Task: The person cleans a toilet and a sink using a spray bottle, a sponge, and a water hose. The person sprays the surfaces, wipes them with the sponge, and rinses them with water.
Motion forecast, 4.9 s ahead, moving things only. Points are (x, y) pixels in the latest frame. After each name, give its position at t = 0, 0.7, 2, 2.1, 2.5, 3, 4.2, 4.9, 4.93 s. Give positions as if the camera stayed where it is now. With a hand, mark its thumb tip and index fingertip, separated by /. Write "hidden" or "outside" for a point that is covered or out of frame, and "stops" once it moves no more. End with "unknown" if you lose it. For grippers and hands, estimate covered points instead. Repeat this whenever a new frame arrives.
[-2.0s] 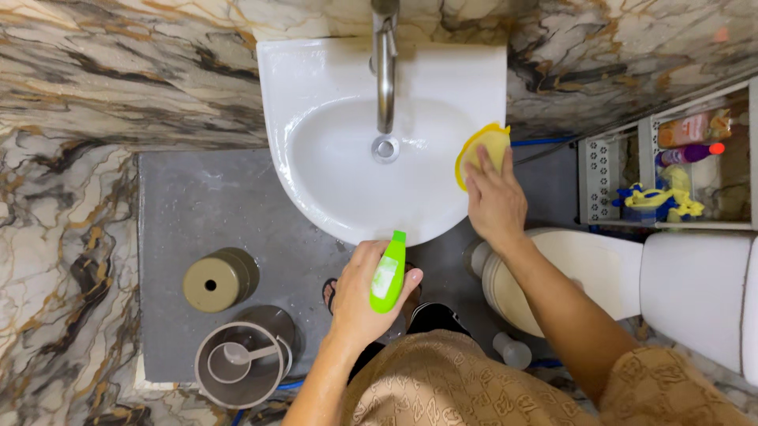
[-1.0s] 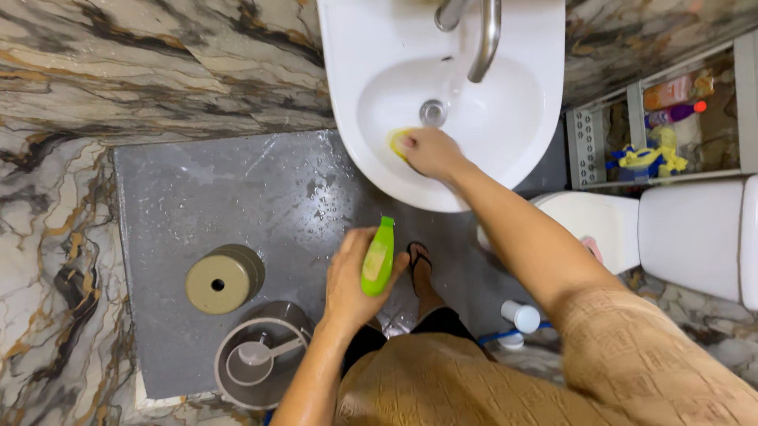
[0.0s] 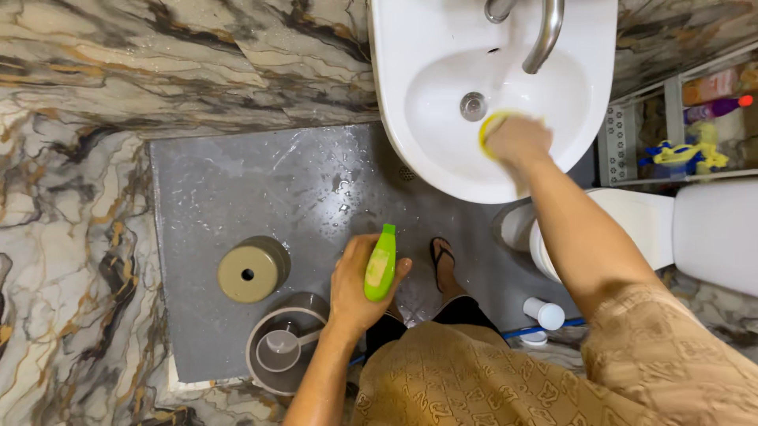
spray bottle with green trigger head: (380, 267) (348, 270) (443, 264) (457, 246) (592, 234) (700, 257) (702, 211) stops
round yellow sponge: (499, 134) (347, 44) outside (443, 20) (535, 150) (545, 127) stops
left hand: (407, 263)/(384, 240) (374, 259)/(350, 243) (504, 251)/(464, 220) (529, 239)/(489, 208) (725, 245)/(723, 200) outside (732, 248)/outside outside outside
right hand: (485, 126)/(499, 127) (336, 65)/(336, 48) (462, 1)/outside (448, 43)/outside (532, 172)/(541, 147) (651, 251)/(657, 246) outside outside outside

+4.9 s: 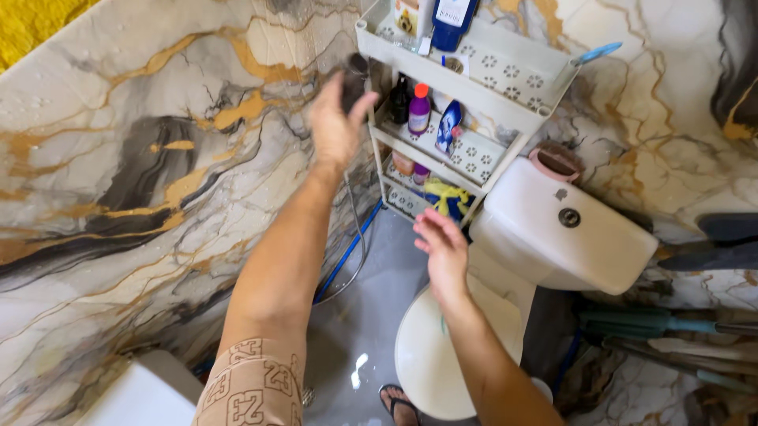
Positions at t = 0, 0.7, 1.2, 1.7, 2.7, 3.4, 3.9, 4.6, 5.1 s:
black handheld water sprayer with hose: (353, 85) outside outside outside outside outside outside outside outside
left hand: (377, 95)/(345, 74) outside outside outside outside outside outside outside outside
right hand: (424, 226)/(426, 212) (231, 310)/(220, 315) (160, 389)/(157, 399) outside/(127, 399) (64, 373)/(74, 362) outside outside outside outside

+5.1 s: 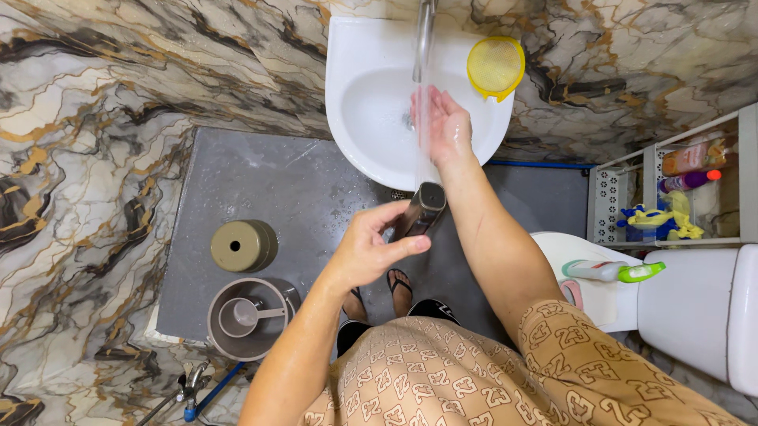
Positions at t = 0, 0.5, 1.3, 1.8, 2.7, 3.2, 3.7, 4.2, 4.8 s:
black handheld water sprayer with hose: (419, 215) (415, 248) (386, 231) (377, 249) (364, 209) (433, 252) (510, 239) (520, 264) (519, 143)
left hand: (425, 245)/(426, 212) (423, 276)/(424, 244) (397, 257)/(395, 234) (389, 268)/(388, 253) (370, 224)/(374, 208) (437, 271)/(444, 246) (519, 264)/(518, 238) (524, 290)/(527, 269) (498, 121)/(510, 130)
right hand: (446, 93)/(429, 88) (439, 71)/(426, 68) (417, 126)/(425, 126) (414, 139)/(411, 141) (413, 153)/(403, 154) (485, 167)/(474, 163) (529, 171)/(513, 166) (519, 90)/(509, 106) (529, 152)/(507, 154)

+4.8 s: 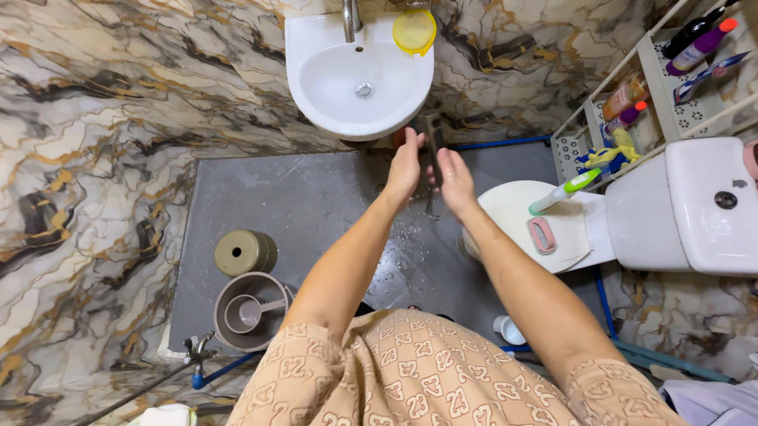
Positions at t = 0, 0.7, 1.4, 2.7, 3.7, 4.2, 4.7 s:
round yellow sponge: (415, 31) (415, 31) (471, 7) (374, 94) (331, 80) (338, 72) (329, 72)
black handheld water sprayer with hose: (434, 144) (504, 166) (547, 200) (454, 191) (399, 181) (408, 176) (412, 168)
left hand: (409, 129)/(428, 134) (412, 94)/(414, 119) (448, 87)/(447, 86) (379, 119)/(380, 120) (336, 91)/(339, 76) (341, 81)/(341, 89) (332, 79)/(334, 88)
right hand: (442, 151)/(428, 157) (510, 181)/(501, 180) (563, 212)/(548, 207) (466, 213)/(458, 201) (411, 197)/(409, 184) (415, 194)/(414, 184) (424, 185)/(420, 173)

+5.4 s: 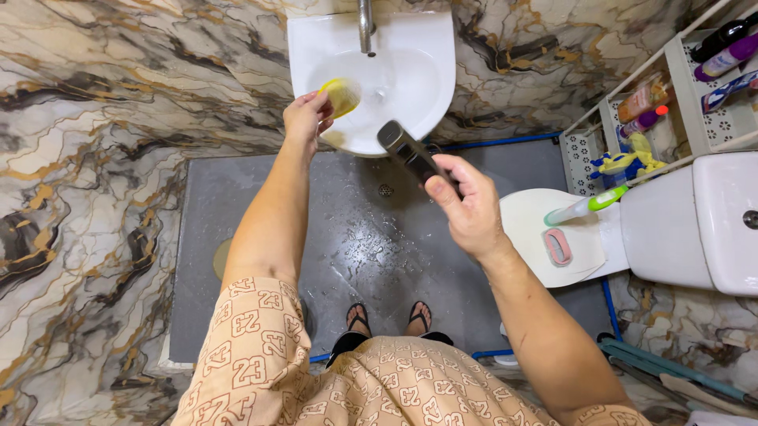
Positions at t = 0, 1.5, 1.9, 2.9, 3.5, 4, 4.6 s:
round yellow sponge: (339, 98) (416, 46) (436, 16) (519, 17) (618, 37) (687, 83) (722, 150)
black handheld water sprayer with hose: (417, 159) (516, 139) (502, 120) (592, 106) (670, 152) (716, 192) (732, 276)
left hand: (324, 94)/(323, 94) (400, 48)/(404, 37) (420, 29)/outside (521, 2)/(521, 6) (632, 15)/(635, 13) (703, 44)/(701, 47) (735, 143)/(752, 141)
right hand: (425, 185)/(422, 170) (527, 165)/(514, 153) (514, 135)/(500, 128) (608, 118)/(583, 118) (677, 166)/(653, 156) (729, 207)/(699, 190) (738, 291)/(718, 264)

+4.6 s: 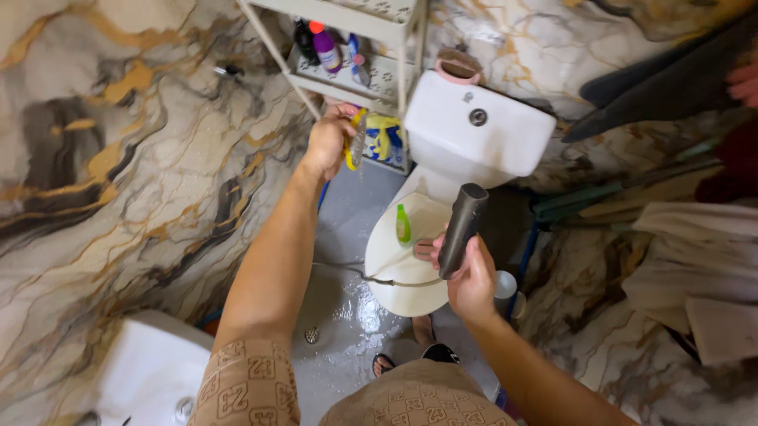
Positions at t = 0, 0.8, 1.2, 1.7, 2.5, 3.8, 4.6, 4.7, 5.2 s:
round yellow sponge: (355, 138) (528, 166) (505, 133) (366, 104) (292, 47) (301, 46) stops
black handheld water sprayer with hose: (462, 228) (555, 216) (529, 221) (448, 206) (422, 236) (349, 216) (336, 202) (331, 202) (404, 282)
left hand: (354, 124)/(358, 109) (513, 146)/(523, 141) (497, 113)/(505, 107) (350, 91)/(351, 84) (276, 29)/(273, 29) (314, 118)/(320, 123) (328, 197)/(346, 213) (333, 206)/(342, 206) (401, 290)/(394, 301)
right hand: (475, 239)/(449, 227) (531, 218)/(537, 209) (506, 225)/(515, 213) (424, 214)/(432, 204) (395, 245)/(402, 238) (350, 224)/(347, 217) (343, 204)/(342, 200) (345, 202)/(348, 192) (416, 192)/(408, 191)

